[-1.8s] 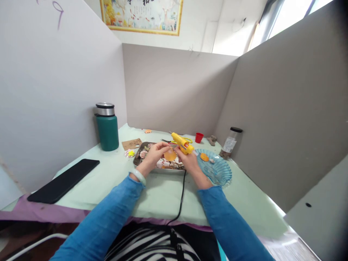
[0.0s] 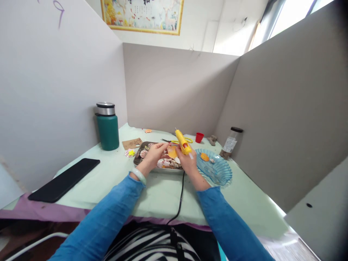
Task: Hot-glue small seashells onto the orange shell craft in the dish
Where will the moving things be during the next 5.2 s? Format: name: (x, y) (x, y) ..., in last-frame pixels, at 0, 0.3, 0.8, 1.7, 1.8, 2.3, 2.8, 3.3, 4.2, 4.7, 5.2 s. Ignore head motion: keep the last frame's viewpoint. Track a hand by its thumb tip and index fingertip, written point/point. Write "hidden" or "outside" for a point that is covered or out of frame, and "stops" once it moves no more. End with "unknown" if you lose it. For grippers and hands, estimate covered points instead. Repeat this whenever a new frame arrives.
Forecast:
yellow hot glue gun: (183, 143) (183, 143) (181, 144) (182, 143) (184, 142) (184, 141) (168, 158) (171, 159) stops
orange shell craft: (172, 152) (172, 152) (172, 153) (172, 153) (173, 153) (169, 149) (164, 146) (170, 149) stops
left hand: (171, 143)/(172, 147) (172, 145)/(171, 148) (174, 148)/(173, 148) (175, 148)/(174, 149) (175, 149)/(175, 148) (171, 144)/(169, 144) (165, 141)/(164, 141) (171, 145)/(171, 143) (171, 145)/(171, 144) (172, 145)/(172, 146) (173, 148)/(171, 150)
right hand: (177, 147)/(178, 146) (177, 147)/(178, 146) (176, 147)/(177, 145) (177, 147)/(177, 145) (178, 147)/(178, 145) (176, 146)/(177, 147) (168, 160)/(171, 155) (177, 147)/(173, 147) (176, 148)/(173, 149) (173, 148)/(172, 148) (177, 146)/(176, 148)

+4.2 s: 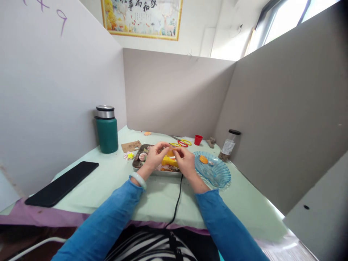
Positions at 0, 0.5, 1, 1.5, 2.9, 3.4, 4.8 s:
left hand: (170, 148)/(170, 147) (171, 148)/(171, 149) (172, 150)/(170, 153) (173, 150)/(171, 150) (170, 146)/(170, 151) (174, 149)/(174, 150) (173, 155)/(166, 148)

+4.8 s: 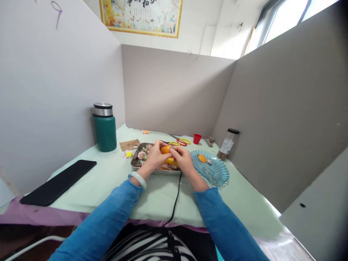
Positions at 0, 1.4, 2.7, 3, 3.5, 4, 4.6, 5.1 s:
left hand: (172, 153)/(165, 146) (170, 147)/(169, 149) stops

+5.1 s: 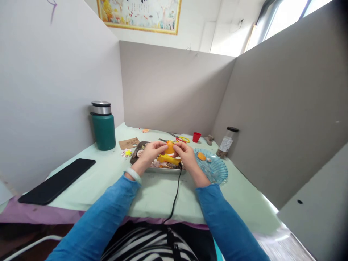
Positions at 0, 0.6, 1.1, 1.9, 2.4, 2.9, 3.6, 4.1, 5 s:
right hand: (174, 145)/(173, 146) (174, 145)/(175, 147) (172, 147)/(173, 149) (172, 147)/(172, 149) (175, 145)/(173, 147) (169, 150)/(166, 145) (174, 147)/(173, 143) (172, 148)/(171, 147) (173, 148)/(171, 152)

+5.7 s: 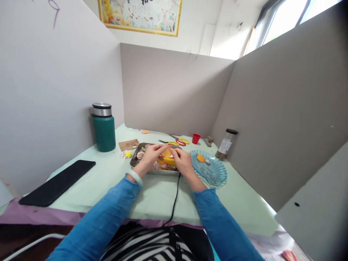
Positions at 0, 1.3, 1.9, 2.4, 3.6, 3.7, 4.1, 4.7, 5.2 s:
yellow hot glue gun: (167, 161) (172, 146) stops
orange shell craft: (167, 153) (159, 148) stops
left hand: (169, 147)/(168, 149) (161, 143)/(160, 148) stops
right hand: (172, 150)/(171, 155) (167, 152)/(167, 152) stops

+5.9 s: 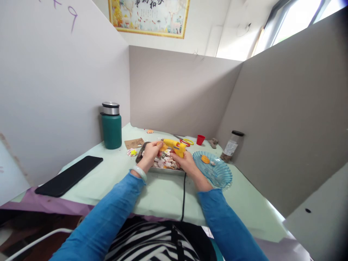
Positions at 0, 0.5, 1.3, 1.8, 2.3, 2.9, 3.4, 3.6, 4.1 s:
yellow hot glue gun: (176, 146) (177, 145) (177, 145) (177, 145) (176, 145) (168, 159) (172, 163) stops
orange shell craft: (163, 146) (163, 145) (163, 146) (163, 146) (161, 145) (164, 144) (171, 152) (171, 154) (170, 155)
left hand: (166, 143)/(164, 146) (163, 143)/(163, 146) (164, 142)/(163, 147) (163, 143)/(164, 146) (161, 142)/(161, 145) (165, 142)/(164, 146) (172, 149)/(170, 154) (174, 150)/(172, 149) (172, 146)/(170, 151)
right hand: (170, 153)/(171, 153) (171, 152)/(172, 153) (171, 152)/(171, 153) (171, 152)/(172, 153) (171, 152)/(171, 153) (169, 157)/(173, 158) (177, 147)/(177, 151) (177, 147)/(177, 152) (176, 149)/(176, 154)

